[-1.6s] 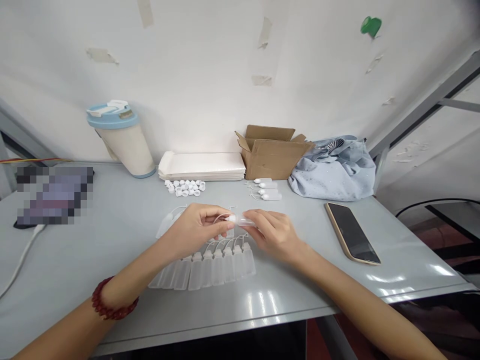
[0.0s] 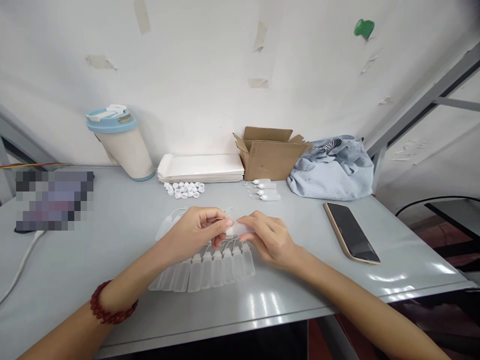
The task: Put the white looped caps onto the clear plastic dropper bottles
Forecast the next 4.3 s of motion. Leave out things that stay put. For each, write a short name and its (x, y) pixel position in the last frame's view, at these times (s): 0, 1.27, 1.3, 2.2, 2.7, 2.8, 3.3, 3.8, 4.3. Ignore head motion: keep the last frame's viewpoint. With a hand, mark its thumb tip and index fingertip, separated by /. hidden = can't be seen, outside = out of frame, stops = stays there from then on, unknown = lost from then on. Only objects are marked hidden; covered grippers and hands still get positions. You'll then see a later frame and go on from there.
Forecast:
clear plastic dropper bottle: (239, 229) (245, 218) (246, 215) (273, 192) stops
white looped cap: (228, 229) (234, 217) (235, 214) (261, 193) stops
clear plastic dropper bottle: hidden hidden hidden (228, 227) (228, 227) (228, 227) (228, 228) (237, 217) (240, 219)
white looped cap: hidden hidden hidden hidden hidden hidden (196, 198) (206, 200) (220, 215)
left hand: (235, 221)/(228, 238) (231, 219)/(228, 227) (229, 216)/(227, 224) (194, 200)/(204, 200) (197, 204)/(204, 206) (197, 204)/(203, 208) (199, 200)/(202, 203) (214, 199)/(213, 205) (232, 224)/(221, 216)
right hand: (242, 234)/(238, 224) (247, 214)/(246, 226) (248, 211)/(247, 223) (273, 188)/(268, 181) (250, 211)/(243, 206) (240, 225)/(233, 220) (234, 231)/(225, 227) (239, 222)/(233, 220) (242, 230)/(238, 232)

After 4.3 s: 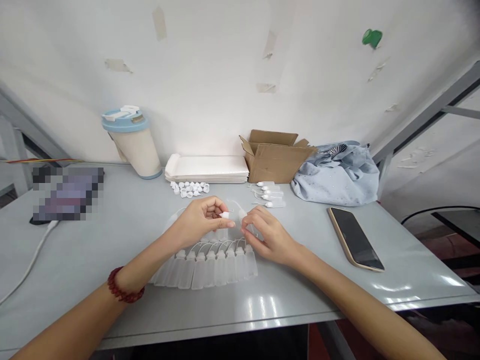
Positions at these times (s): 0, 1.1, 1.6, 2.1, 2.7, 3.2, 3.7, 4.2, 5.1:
clear plastic dropper bottle: (245, 220) (245, 232) (246, 227) (248, 229) (248, 229) (247, 228) (242, 223) (247, 220) (247, 225)
white looped cap: (225, 215) (236, 227) (235, 225) (239, 227) (239, 227) (237, 227) (231, 222) (235, 220) (237, 227)
left hand: (236, 224)/(225, 216) (237, 223)/(232, 233) (238, 229)/(240, 228) (239, 225)/(235, 241) (240, 226)/(236, 237) (240, 223)/(233, 241) (236, 219)/(228, 239) (240, 220)/(235, 233) (242, 232)/(234, 239)
right hand: (246, 230)/(242, 232) (245, 231)/(246, 233) (245, 223)/(249, 224) (246, 224)/(248, 224) (246, 224)/(248, 224) (245, 225)/(247, 221) (246, 230)/(237, 220) (250, 222)/(241, 219) (250, 221)/(246, 232)

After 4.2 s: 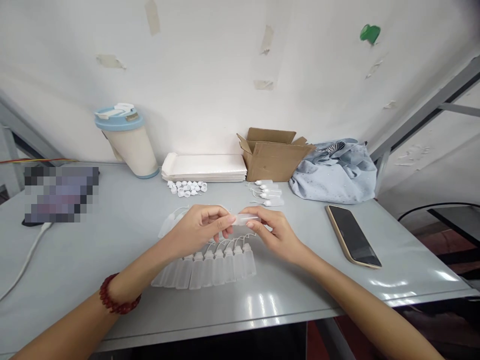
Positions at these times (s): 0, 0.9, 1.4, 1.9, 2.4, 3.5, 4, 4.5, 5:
clear plastic dropper bottle: (245, 219) (245, 224) (246, 223) (275, 188) (276, 190) stops
white looped cap: (233, 219) (235, 226) (235, 225) (265, 187) (267, 191) stops
clear plastic dropper bottle: (250, 262) (250, 262) (250, 262) (250, 262) (250, 262) (250, 262) (251, 263) (253, 260) (260, 251)
white looped cap: hidden hidden hidden hidden hidden (196, 194) (209, 212) stops
left hand: (237, 219)/(233, 232) (240, 231)/(232, 239) (238, 230)/(230, 234) (190, 195)/(197, 191) (189, 197)/(196, 198) (201, 195)/(205, 191) (208, 201)/(210, 203) (213, 212)/(216, 216) (209, 215)/(213, 215)
right hand: (247, 221)/(239, 218) (248, 220)/(244, 232) (246, 216)/(260, 233) (275, 184)/(272, 184) (275, 187)/(279, 183) (257, 233)/(267, 244) (251, 251)/(272, 262) (255, 252)/(276, 264) (253, 247)/(272, 255)

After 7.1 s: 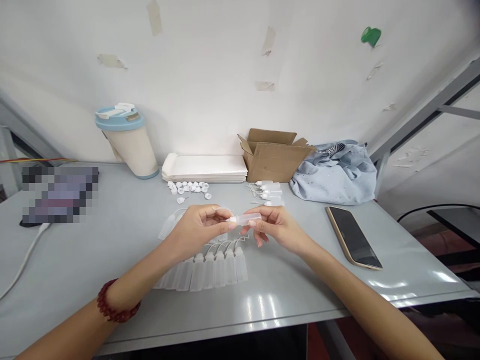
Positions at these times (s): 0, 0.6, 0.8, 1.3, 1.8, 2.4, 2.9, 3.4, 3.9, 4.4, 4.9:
clear plastic dropper bottle: (248, 219) (247, 220) (248, 222) (248, 221) (250, 222) (248, 223) (250, 222) (251, 222) (252, 224) (250, 227) (269, 195)
white looped cap: (233, 221) (232, 220) (232, 222) (233, 223) (235, 225) (235, 228) (236, 227) (237, 226) (239, 229) (240, 229) (259, 195)
left hand: (238, 223)/(234, 224) (235, 216)/(234, 224) (236, 221)/(232, 241) (239, 228)/(239, 229) (239, 222)/(230, 247) (236, 232)/(237, 234) (241, 221)/(241, 247) (241, 223)/(237, 246) (242, 230)/(235, 253) (236, 235)/(232, 241) (207, 204)/(213, 198)
right hand: (248, 222)/(242, 223) (248, 218)/(243, 227) (247, 224)/(240, 222) (249, 219)/(243, 227) (251, 224)/(242, 219) (253, 219)/(245, 225) (253, 220)/(246, 223) (256, 217)/(249, 222) (249, 224)/(247, 227) (248, 217)/(253, 233) (267, 192)/(262, 196)

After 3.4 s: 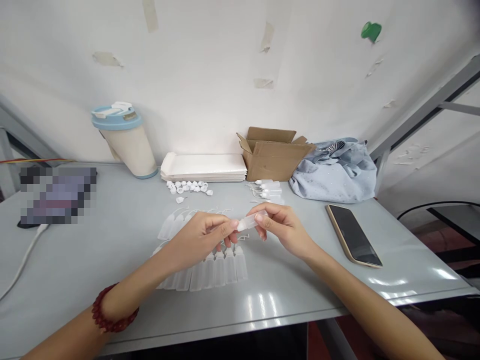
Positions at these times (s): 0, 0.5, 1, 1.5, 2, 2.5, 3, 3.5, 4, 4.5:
clear plastic dropper bottle: (251, 221) (251, 223) (249, 226) (269, 194) (277, 189) stops
white looped cap: (236, 225) (238, 228) (239, 228) (258, 194) (265, 188) (265, 188) stops
clear plastic dropper bottle: (241, 264) (241, 264) (241, 264) (241, 264) (241, 264) (241, 264) (241, 264) (246, 238) (241, 233) (245, 230)
white looped cap: (179, 199) (179, 199) (179, 199) (180, 200) (180, 200) (178, 201) (208, 204) (224, 221) (234, 221) (235, 225)
left hand: (241, 222)/(237, 245) (242, 230)/(235, 253) (235, 234)/(232, 240) (206, 203)/(212, 197) (180, 199)/(182, 200) (177, 202)/(178, 203) (209, 207)/(208, 204) (229, 226)/(225, 224) (235, 224)/(237, 221) (238, 227)/(236, 229)
right hand: (255, 216)/(249, 221) (248, 223)/(246, 226) (247, 216)/(253, 232) (266, 191)/(262, 194) (275, 191)/(271, 188) (275, 189)/(271, 189) (242, 262)/(257, 269) (242, 242)/(258, 248) (241, 243)/(248, 248) (244, 227)/(248, 242)

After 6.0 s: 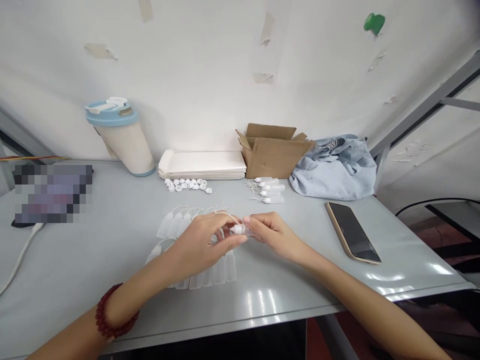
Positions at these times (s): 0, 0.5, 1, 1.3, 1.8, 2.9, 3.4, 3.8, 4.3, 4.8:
clear plastic dropper bottle: (248, 229) (248, 228) (247, 226) (246, 221) (247, 223) (247, 226) (248, 226) (272, 191) (278, 193) (278, 192)
white looped cap: (238, 229) (239, 228) (237, 226) (232, 222) (236, 226) (237, 226) (238, 225) (262, 191) (269, 193) (268, 194)
left hand: (243, 234)/(240, 239) (243, 230)/(233, 251) (241, 229)/(238, 236) (236, 218)/(228, 243) (235, 230)/(239, 231) (238, 226)/(225, 250) (234, 225)/(231, 234) (206, 195)/(210, 192) (204, 198)/(212, 199) (205, 199)/(212, 198)
right hand: (244, 217)/(261, 239) (246, 217)/(262, 238) (241, 221)/(248, 235) (245, 221)/(239, 218) (247, 213)/(255, 234) (245, 221)/(239, 233) (244, 212)/(258, 234) (270, 189)/(269, 191) (273, 194)/(276, 192) (281, 196)/(272, 191)

